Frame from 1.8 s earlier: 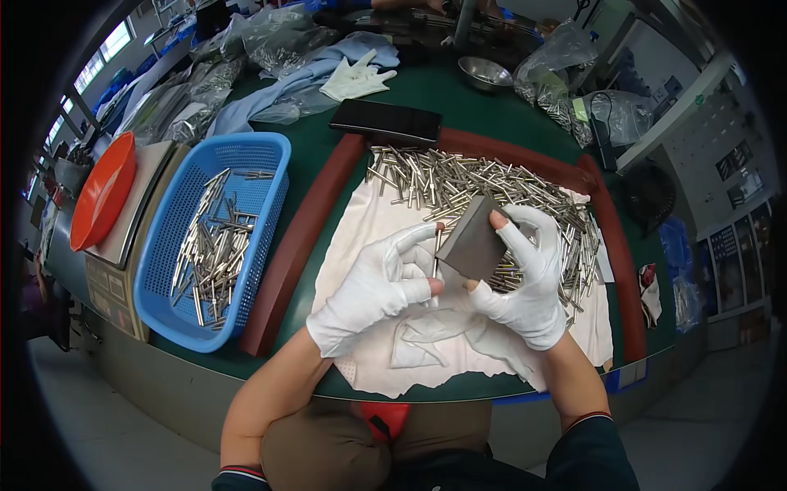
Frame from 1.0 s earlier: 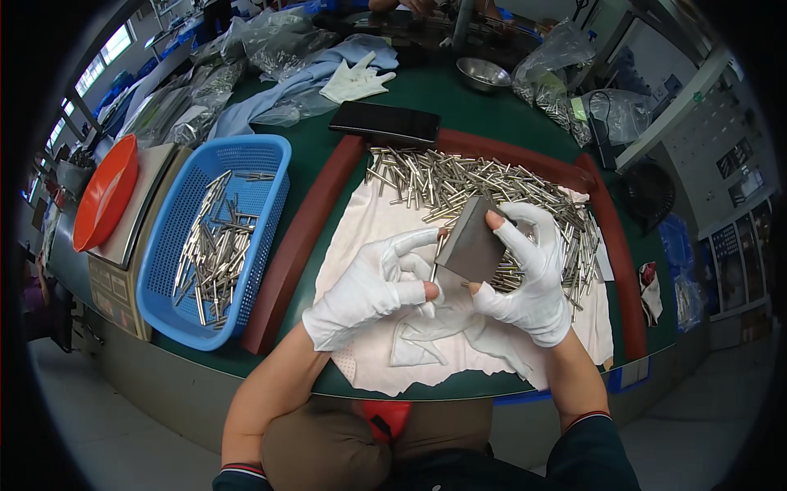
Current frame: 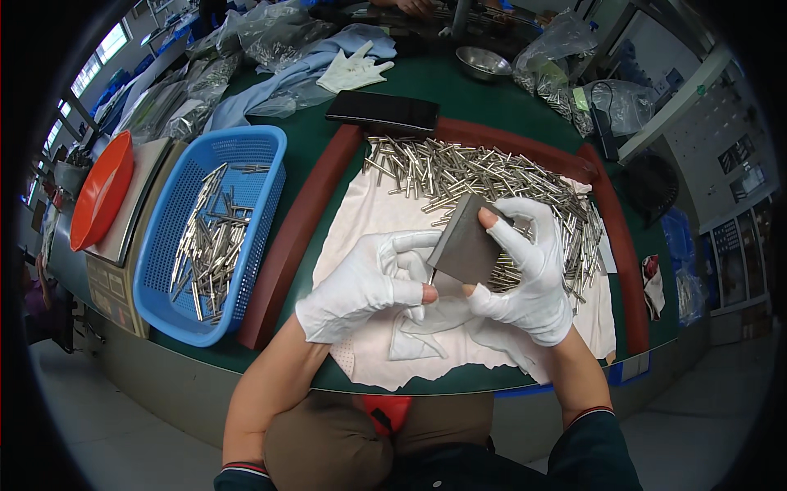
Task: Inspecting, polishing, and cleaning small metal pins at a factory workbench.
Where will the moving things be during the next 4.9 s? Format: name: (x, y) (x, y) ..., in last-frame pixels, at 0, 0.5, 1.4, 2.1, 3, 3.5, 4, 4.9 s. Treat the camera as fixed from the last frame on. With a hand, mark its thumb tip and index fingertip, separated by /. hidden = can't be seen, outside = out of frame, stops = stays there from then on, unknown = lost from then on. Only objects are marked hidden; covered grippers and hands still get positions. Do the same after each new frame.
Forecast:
small silver metal pin: (434, 269) (434, 260) hidden (421, 236) (429, 249) (430, 262) (430, 261) (428, 244)
left hand: (433, 298)/(443, 245) (433, 290)/(439, 234) (435, 281)/(426, 230) (424, 270)/(419, 211) (428, 285)/(427, 227) (432, 289)/(434, 236) (430, 288)/(431, 236) (434, 278)/(430, 224)
right hand: (468, 285)/(478, 211) (462, 278)/(479, 211) (457, 271)/(474, 226) (470, 269)/(491, 209) (465, 273)/(479, 204) (466, 279)/(473, 209) (467, 282)/(470, 209) (466, 270)/(492, 203)

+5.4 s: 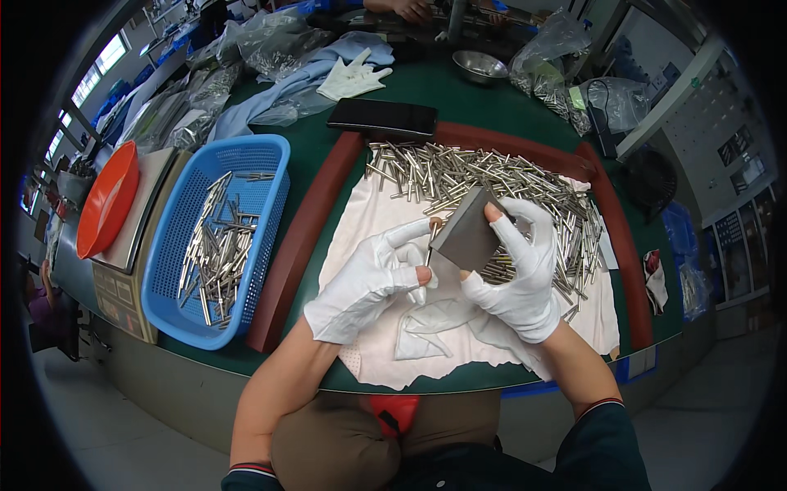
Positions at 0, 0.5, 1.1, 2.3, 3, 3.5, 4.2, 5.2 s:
dark gray sanding sponge: (470, 231) (469, 232) (480, 224) (470, 233) (475, 231) (480, 226) (523, 189) (526, 190)
small silver metal pin: (432, 245) (431, 245) (430, 238) (431, 245) (431, 241) (423, 236) hidden (396, 252)
left hand: (438, 277)/(435, 225) (431, 273)/(434, 226) (433, 270)/(429, 215) (434, 272)/(432, 225) (430, 273)/(428, 212) (424, 268)/(417, 210) (419, 316)/(456, 280) (397, 284)/(391, 229)
right hand: (472, 268)/(484, 203) (465, 271)/(483, 211) (474, 261)/(497, 198) (469, 270)/(482, 209) (476, 272)/(492, 200) (482, 266)/(488, 201) (509, 218)/(543, 169) (508, 218)/(545, 171)

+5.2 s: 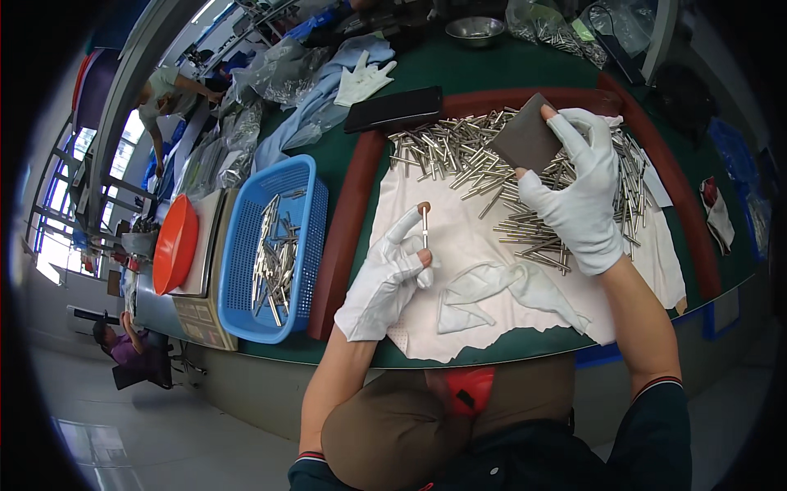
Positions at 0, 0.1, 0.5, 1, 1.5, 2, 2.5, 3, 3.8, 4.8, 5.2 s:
dark gray sanding sponge: (529, 136) (530, 137) (528, 135) (538, 124) (537, 126) (536, 122) (518, 148) (495, 177) (487, 189) (484, 193) (482, 196)
small silver metal pin: (425, 228) (425, 228) (371, 218) hidden hidden hidden hidden hidden hidden hidden hidden
small silver metal pin: (489, 204) (489, 204) (489, 204) (489, 204) (496, 196) (457, 196) (442, 206) (439, 204) (452, 208) (458, 227) (460, 232)
left hand: (427, 258)/(421, 208) (428, 258)/(421, 209) (381, 248)/(358, 192) (259, 253)/(246, 228) (481, 208)/(476, 201) (455, 206)/(450, 202) (441, 222)/(441, 182) (449, 232)/(442, 184) (452, 233)/(454, 191) (456, 245)/(475, 202) (460, 243)/(476, 200)
right hand: (522, 171)/(541, 111) (523, 170)/(542, 112) (521, 169)/(540, 111) (529, 156)/(553, 101) (525, 159)/(552, 104) (531, 159)/(553, 101) (514, 186)/(527, 120) (503, 219)/(502, 151) (504, 224)/(485, 158) (502, 237)/(483, 164) (498, 238)/(480, 164)

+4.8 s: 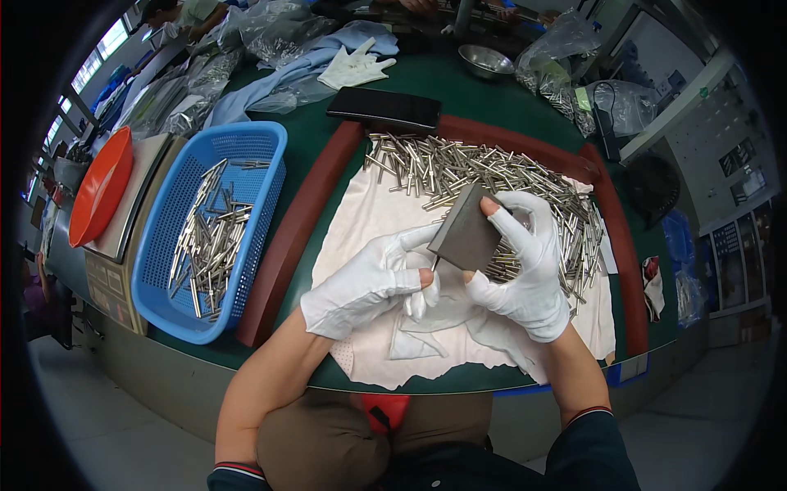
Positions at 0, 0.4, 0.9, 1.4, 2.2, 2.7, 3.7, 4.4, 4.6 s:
small silver metal pin: (438, 258) (439, 264) (440, 267) (439, 262) (438, 257) (433, 250) (436, 251) (432, 240) (432, 240)
left hand: (435, 277)/(449, 233) (440, 276)/(451, 232) (435, 278)/(448, 233) (438, 275)/(447, 231) (435, 273)/(448, 229) (424, 262)/(442, 221) (422, 262)/(441, 220) stops

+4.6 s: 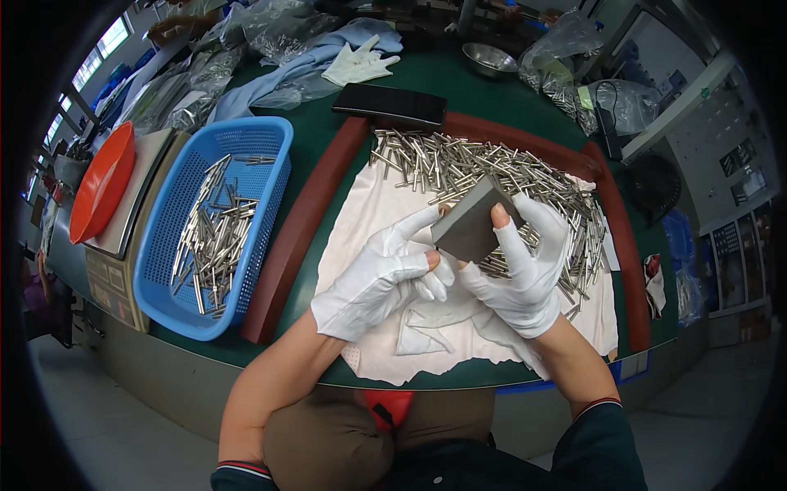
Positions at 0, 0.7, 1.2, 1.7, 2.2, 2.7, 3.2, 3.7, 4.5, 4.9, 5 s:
dark gray sanding sponge: (473, 221) (471, 223) (488, 215) (478, 220) (475, 223) (473, 227) (473, 226) (495, 210) (475, 222) stops
right hand: (466, 261)/(489, 207) (467, 260)/(484, 208) (478, 253)/(510, 188) (472, 261)/(497, 193) (472, 263)/(492, 196) (467, 264)/(481, 209) (473, 261)/(484, 206) (484, 251)/(514, 185) (469, 262)/(490, 197) stops

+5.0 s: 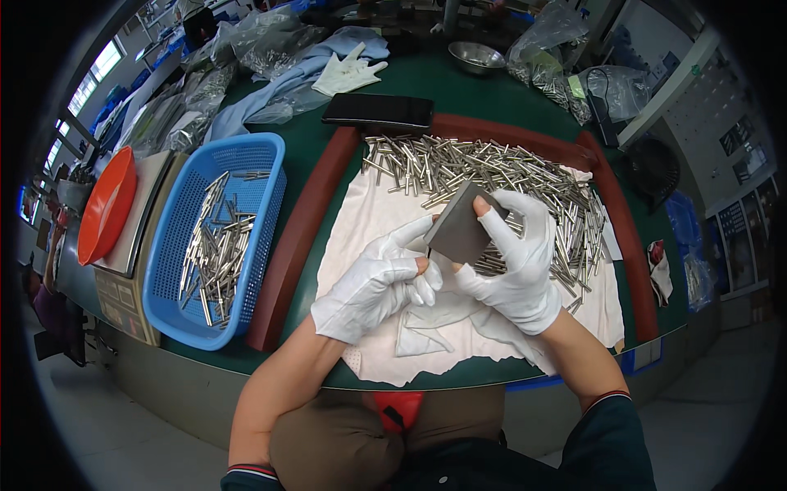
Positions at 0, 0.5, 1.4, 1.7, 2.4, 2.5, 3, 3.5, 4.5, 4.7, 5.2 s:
dark gray sanding sponge: (462, 225) (495, 202) (467, 224) (489, 204) (506, 184) (514, 181) (523, 176) (533, 172) (512, 192) (475, 208) (461, 223)
small silver metal pin: (429, 250) (431, 239) (431, 249) (437, 245) (356, 231) (343, 228) (274, 218) hidden hidden hidden hidden
small silver metal pin: hidden hidden hidden hidden hidden hidden hidden hidden (424, 211) (417, 224) (430, 232)
left hand: (422, 260)/(432, 221) (418, 261)/(434, 215) (420, 263)/(432, 218) (427, 269)/(433, 226) (428, 334)/(461, 300) (425, 339)/(457, 310) (257, 238)/(276, 185) (370, 206)/(371, 202) (424, 235)/(424, 199) (427, 252)/(416, 203) (426, 263)/(420, 213)
right hand: (464, 264)/(472, 199) (481, 237)/(516, 176) (466, 267)/(478, 197) (486, 241)/(510, 176) (493, 218)/(530, 161) (498, 216)/(536, 161) unknown

